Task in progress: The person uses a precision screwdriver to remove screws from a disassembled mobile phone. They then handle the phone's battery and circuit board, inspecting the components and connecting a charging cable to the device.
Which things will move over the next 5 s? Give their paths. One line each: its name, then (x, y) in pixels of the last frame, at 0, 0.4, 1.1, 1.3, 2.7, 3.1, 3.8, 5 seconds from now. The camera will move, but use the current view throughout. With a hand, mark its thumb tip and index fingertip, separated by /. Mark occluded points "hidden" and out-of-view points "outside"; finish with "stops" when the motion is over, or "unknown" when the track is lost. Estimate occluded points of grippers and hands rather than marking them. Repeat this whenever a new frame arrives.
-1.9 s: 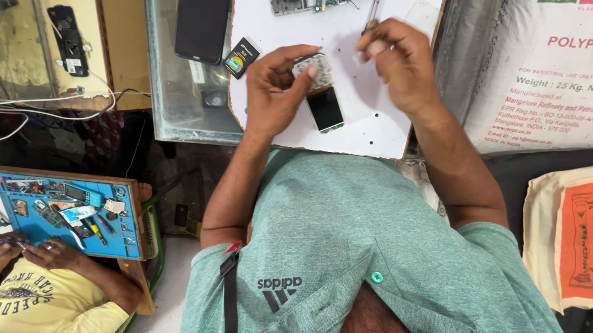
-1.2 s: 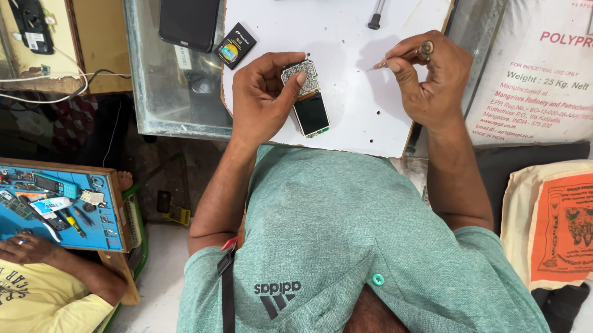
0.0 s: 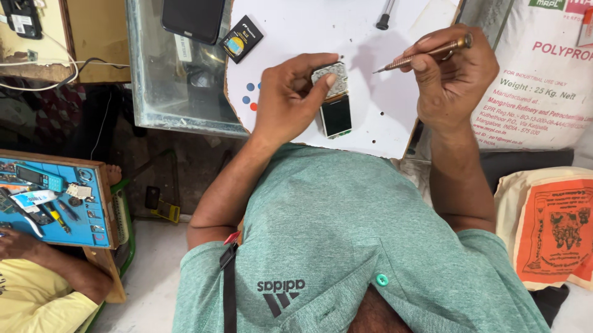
phone circuit board with screen and keypad: (334, 99) (339, 98) (338, 100) (339, 100) (340, 101) (339, 104) (338, 103) (355, 102)
copper precision screwdriver: (423, 56) (400, 54) (390, 54) (389, 54) (372, 88) (372, 87) (372, 75) (388, 77)
left hand: (330, 80)/(333, 61) (338, 78)/(341, 60) (337, 78)/(342, 61) (338, 78)/(343, 61) (341, 78)/(343, 62) (337, 77)/(341, 64) (335, 75)/(339, 63) (354, 77)/(359, 62)
right hand: (417, 62)/(426, 44) (390, 63)/(440, 27) (381, 62)/(427, 39) (381, 60)/(426, 34) (351, 97)/(392, 88) (345, 93)/(388, 86) (341, 88)/(388, 72) (360, 86)/(410, 75)

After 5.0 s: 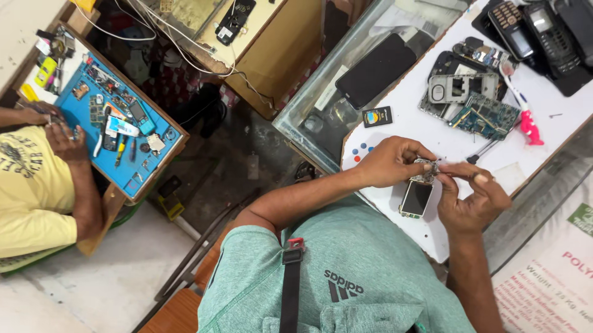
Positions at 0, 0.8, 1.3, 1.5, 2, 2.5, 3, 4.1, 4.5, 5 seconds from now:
copper precision screwdriver: (461, 175) (460, 173) (464, 173) (461, 174) (458, 173) (448, 174) (453, 169) (466, 168) stops
left hand: (429, 168)/(435, 162) (428, 166)/(434, 159) (428, 167)/(432, 160) (427, 167)/(431, 159) (428, 166)/(432, 158) (421, 167)/(427, 159) (415, 162)/(419, 155) (429, 163)/(435, 155) stops
right hand: (435, 173)/(479, 179) (437, 174)/(483, 177) (441, 171)/(485, 175) (439, 172)/(480, 177) (437, 171)/(477, 176) (430, 177)/(469, 177) (426, 172)/(467, 167) (440, 168)/(487, 169) (437, 171)/(481, 171) (437, 167)/(479, 171)

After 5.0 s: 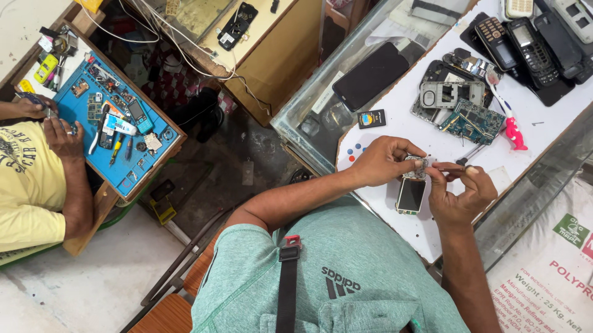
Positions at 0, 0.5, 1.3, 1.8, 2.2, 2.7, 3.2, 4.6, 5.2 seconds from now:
phone circuit board with screen and keypad: (412, 183) (413, 183) (414, 183) (413, 181) (419, 177) (420, 166) (421, 164) (422, 166) (435, 175)
copper precision screwdriver: (452, 169) (449, 168) (455, 174) (487, 173) (513, 180) (499, 176) (498, 174) (502, 176) (523, 177)
left hand: (420, 164)/(423, 158) (421, 164)/(425, 158) (422, 169)/(429, 150) (420, 168)/(429, 158) (421, 165)/(428, 154) (409, 158)/(418, 137) (406, 159)/(417, 142) (409, 163)/(419, 148) (402, 183)/(405, 187)
right hand: (429, 168)/(469, 172) (433, 168)/(470, 169) (434, 171)/(470, 179) (471, 168)/(522, 176) (499, 178)/(551, 186) (485, 175)/(536, 182) (483, 173)/(535, 179) (489, 176)/(544, 186) (507, 181)/(572, 193)

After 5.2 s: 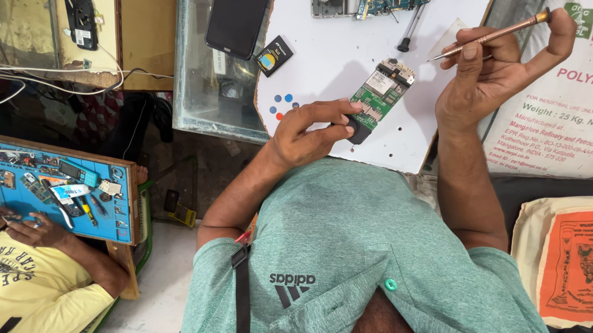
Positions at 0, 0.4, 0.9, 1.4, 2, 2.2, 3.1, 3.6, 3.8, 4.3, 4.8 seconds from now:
phone circuit board with screen and keypad: (378, 96) (365, 88) (378, 90) (376, 92) (357, 102) (363, 103) (353, 108) stops
copper precision screwdriver: (489, 37) (487, 40) (435, 44) (420, 54) (434, 52) (456, 38) (386, 89) (381, 88) (373, 85) (374, 82) (372, 79)
left hand: (346, 123)/(348, 130) (335, 100)/(318, 88) (357, 101)/(347, 63) (355, 115)/(354, 66) (339, 95)/(346, 58) (345, 96)/(350, 64) (348, 93)/(356, 72) (347, 90)/(355, 73) stops
right hand: (471, 51)/(558, 30) (471, 51)/(552, 30) (435, 60)/(413, 47) (416, 62)/(404, 79) (438, 52)/(420, 68) (447, 43)/(433, 48) (373, 95)/(412, 85) (361, 98)/(400, 84) (355, 95)/(381, 81) (359, 92)/(388, 69) (353, 90)/(384, 70)

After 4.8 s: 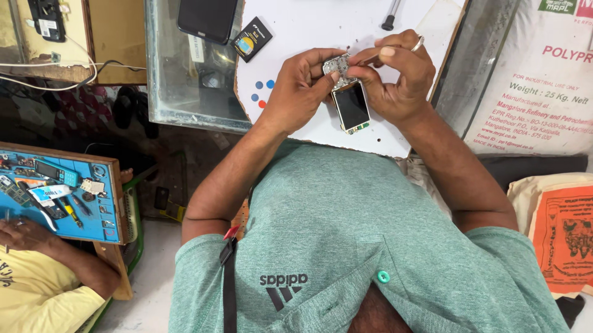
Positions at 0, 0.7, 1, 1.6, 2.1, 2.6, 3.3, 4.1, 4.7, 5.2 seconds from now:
phone circuit board with screen and keypad: (347, 93) (349, 94) (353, 99) (354, 102) (356, 102) (357, 101) (350, 93) (342, 97) (316, 94) (330, 86)
copper precision screwdriver: (368, 60) (374, 55) (372, 65) (377, 69) (378, 72) (385, 72) (395, 58) (435, 36) (416, 18) (377, 17)
left hand: (338, 72)/(346, 54) (340, 74)/(346, 56) (348, 78)/(355, 59) (348, 81)/(357, 64) (351, 79)/(358, 62) (350, 82)/(358, 63) (344, 75)/(352, 54) (351, 86)/(346, 70) (331, 82)/(330, 51) (340, 109)/(337, 44)
right hand: (347, 72)/(382, 49) (352, 73)/(389, 44) (355, 74)/(391, 51) (362, 79)/(398, 56) (359, 87)/(393, 63) (360, 90)/(400, 70) (369, 74)/(418, 47) (415, 44)/(493, 14) (401, 27)/outside (381, 5)/outside

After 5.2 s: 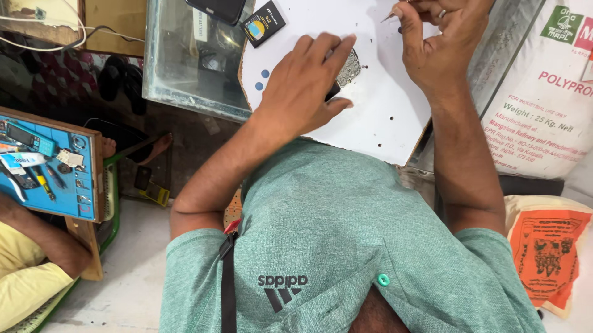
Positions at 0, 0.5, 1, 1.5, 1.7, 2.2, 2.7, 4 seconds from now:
phone circuit board with screen and keypad: (339, 80) (325, 94) (317, 96) (317, 95) (316, 95) (317, 93) (314, 84) (314, 63)
copper precision screwdriver: (394, 14) (413, 7) (401, 14) hidden hidden hidden (374, 21) (390, 67)
left hand: (346, 105)/(351, 38) (314, 127)/(306, 81) (303, 122)/(296, 83) (302, 120)/(294, 80) (300, 120)/(295, 78) (300, 119)/(297, 78) (288, 103)/(295, 60) (342, 99)/(338, 92)
right hand: (398, 3)/outside (421, 8)/outside (425, 4)/outside (423, 2)/outside (418, 7)/outside (378, 14)/outside (391, 15)/outside (378, 78)/(433, 45)

